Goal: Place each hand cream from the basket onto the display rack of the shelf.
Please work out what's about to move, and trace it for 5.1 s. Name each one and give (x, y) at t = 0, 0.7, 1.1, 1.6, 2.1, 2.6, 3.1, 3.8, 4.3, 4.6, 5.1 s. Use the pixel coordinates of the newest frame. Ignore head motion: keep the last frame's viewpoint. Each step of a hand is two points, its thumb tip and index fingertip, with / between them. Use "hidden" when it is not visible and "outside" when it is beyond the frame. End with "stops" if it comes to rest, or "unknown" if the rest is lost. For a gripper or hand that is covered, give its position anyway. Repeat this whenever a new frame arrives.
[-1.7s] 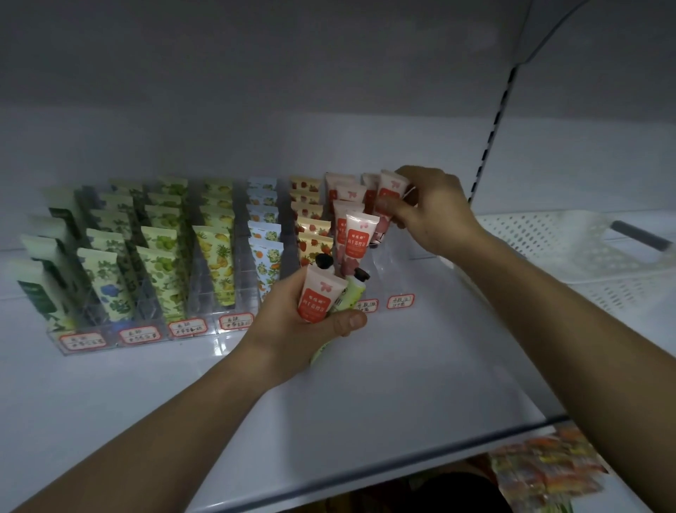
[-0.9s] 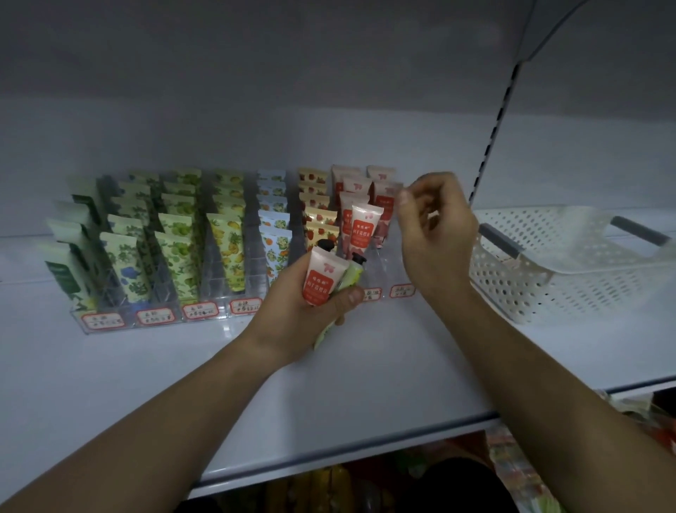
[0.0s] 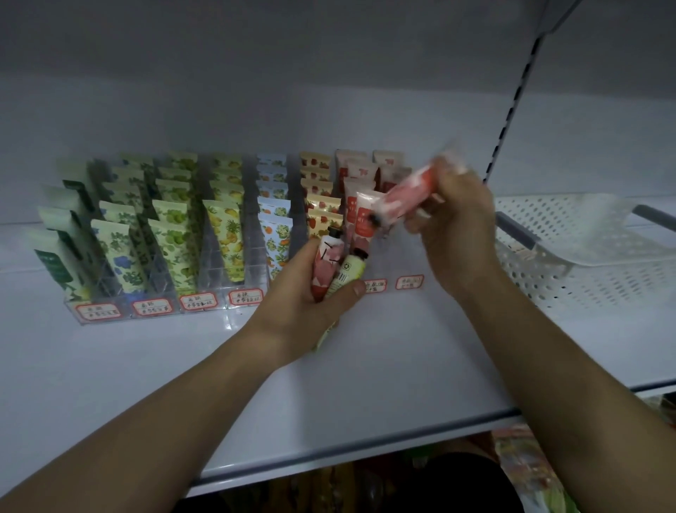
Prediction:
pink hand cream tube: (410, 194) (397, 208) (399, 187) stops
pink hand cream tube: (326, 264) (331, 267) (330, 270) (351, 264) (432, 171) (410, 215) (399, 224) stops
yellow-green hand cream tube: (343, 282) (349, 284) (350, 291) (357, 292) (348, 281) (344, 276) (343, 281) (301, 263) (247, 236) (239, 222) (223, 251)
left hand: (366, 281)/(354, 261) (367, 287)/(360, 264) (371, 300)/(356, 261) (372, 305)/(357, 263) (357, 289)/(359, 265) (348, 279)/(358, 268) (355, 285)/(357, 271) (299, 271)/(278, 251) (131, 235)/(191, 251) (218, 322)/(222, 282) (211, 333)/(216, 272)
right hand: (429, 168)/(422, 179) (389, 204)/(393, 197) (408, 193)/(430, 181) (364, 232)/(370, 224) (415, 188)/(412, 179) (409, 194)/(422, 190) (398, 220)/(409, 215) (342, 272)/(351, 259) (225, 263)/(227, 226) (219, 220)/(236, 219) (213, 246)/(241, 243)

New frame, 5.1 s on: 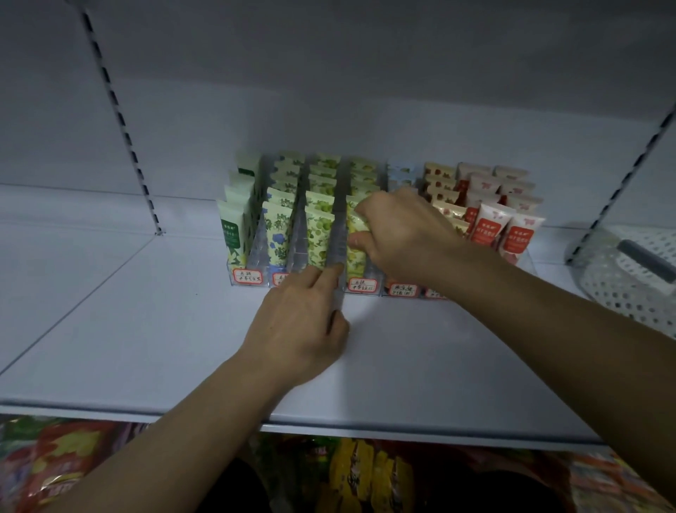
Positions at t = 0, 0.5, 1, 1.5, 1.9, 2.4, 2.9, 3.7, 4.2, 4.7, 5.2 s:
pink hand cream tube: hidden hidden hidden hidden hidden (669, 218) (594, 269) (589, 249) (499, 216) (465, 247) (459, 250)
pink hand cream tube: hidden hidden hidden hidden hidden hidden hidden outside (569, 203) (556, 212) (556, 235)
left hand: (338, 309)/(342, 258) (356, 312)/(366, 289) (565, 287)/(580, 275) (607, 324)/(651, 252) (605, 321)/(653, 250) (637, 243)/(649, 252) (601, 279)/(620, 295) (624, 263)/(616, 274) (534, 231)/(544, 240) (484, 266)/(469, 279) (475, 271)/(469, 279)
right hand: (349, 236)/(378, 236) (395, 234)/(398, 212) outside (651, 322)/(616, 285) (636, 303)/(594, 285) outside (616, 320)/(597, 304) outside (570, 197)/(557, 173) (556, 207)/(549, 187) (542, 230)/(561, 215)

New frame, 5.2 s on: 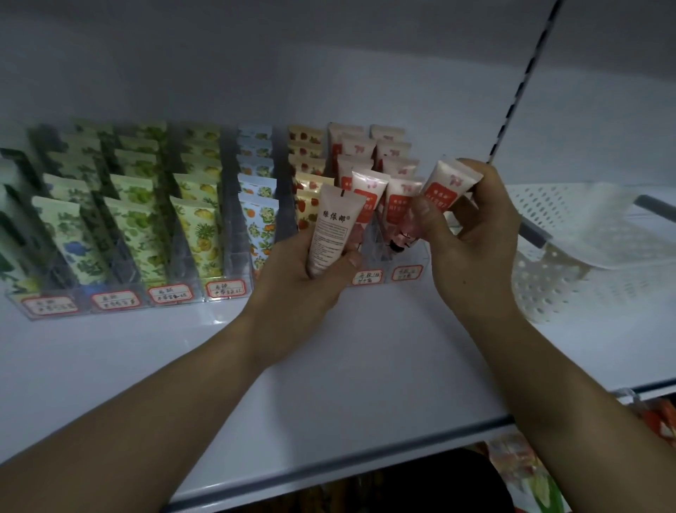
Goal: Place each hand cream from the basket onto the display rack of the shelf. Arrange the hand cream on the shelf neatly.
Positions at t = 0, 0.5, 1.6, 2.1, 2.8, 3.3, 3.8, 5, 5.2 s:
pink hand cream tube: (333, 231) (346, 240) (387, 226) (365, 231) stops
pink hand cream tube: (434, 201) (409, 220) hidden hidden (406, 225) stops
left hand: (354, 253)/(347, 264) (360, 266)/(356, 280) (353, 287)/(338, 305) (356, 306)/(358, 308) (351, 308)/(357, 309) (352, 305)/(362, 290) (364, 292)/(369, 283) (353, 254)/(367, 179) (351, 255)/(365, 180)
right hand: (418, 197)/(435, 177) (392, 219)/(406, 194) (380, 221)/(395, 197) (356, 231)/(369, 221) (482, 270)/(482, 262) (423, 188)/(428, 177) (409, 207)/(417, 200) (396, 140)/(397, 143) (399, 166)/(397, 153)

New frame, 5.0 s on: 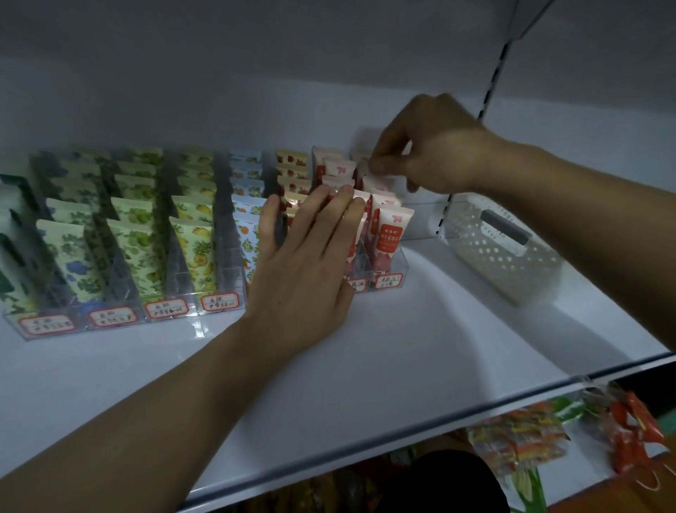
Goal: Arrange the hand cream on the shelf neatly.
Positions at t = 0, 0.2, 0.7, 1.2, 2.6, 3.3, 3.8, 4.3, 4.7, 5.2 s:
left hand: (338, 265)/(349, 198) (336, 266)/(347, 199) (336, 267)/(348, 198) (337, 266)/(349, 198) (299, 254)/(299, 188) (297, 261)/(295, 190) (299, 260)/(296, 191) (297, 260)/(298, 194) (299, 257)/(299, 193) (302, 257)/(297, 196)
right hand: (373, 163)/(374, 165) (376, 184)/(375, 173) (366, 154)/(369, 155) (370, 141)/(368, 139) (341, 185)/(345, 177) (333, 186)/(347, 184) (351, 234)/(361, 227) (337, 178)/(332, 169) (338, 154)/(338, 148) (335, 168)/(333, 157)

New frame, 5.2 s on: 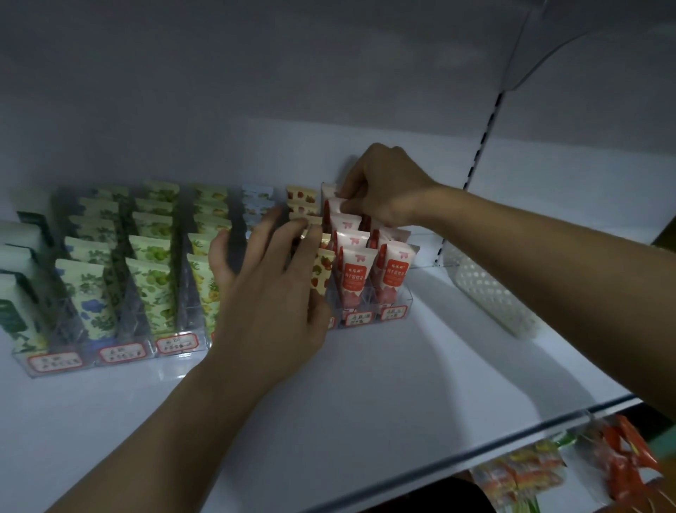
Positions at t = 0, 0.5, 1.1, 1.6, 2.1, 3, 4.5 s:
left hand: (314, 293)/(309, 233) (311, 296)/(310, 230) (312, 293)/(311, 233) (267, 255)/(270, 220) (274, 259)/(275, 222) (274, 259)/(274, 225) (219, 218)/(237, 181)
right hand: (343, 204)/(341, 193) (343, 204)/(339, 194) (336, 185)/(334, 179) (316, 262)/(327, 250) (305, 233)/(307, 223) (307, 219)/(303, 205) (266, 198)/(272, 207)

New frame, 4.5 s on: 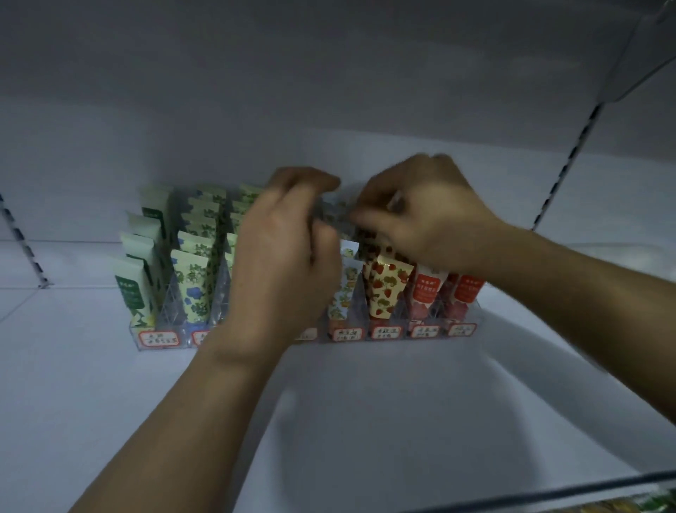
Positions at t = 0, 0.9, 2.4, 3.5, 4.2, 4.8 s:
left hand: (310, 221)/(327, 188) (301, 235)/(302, 229) (298, 238)/(302, 229) (254, 234)/(259, 216) stops
right hand: (351, 205)/(354, 214) (330, 243)/(336, 234) (339, 196)/(342, 189) (282, 235)/(295, 236) (294, 226)/(301, 220) (302, 211)/(309, 205)

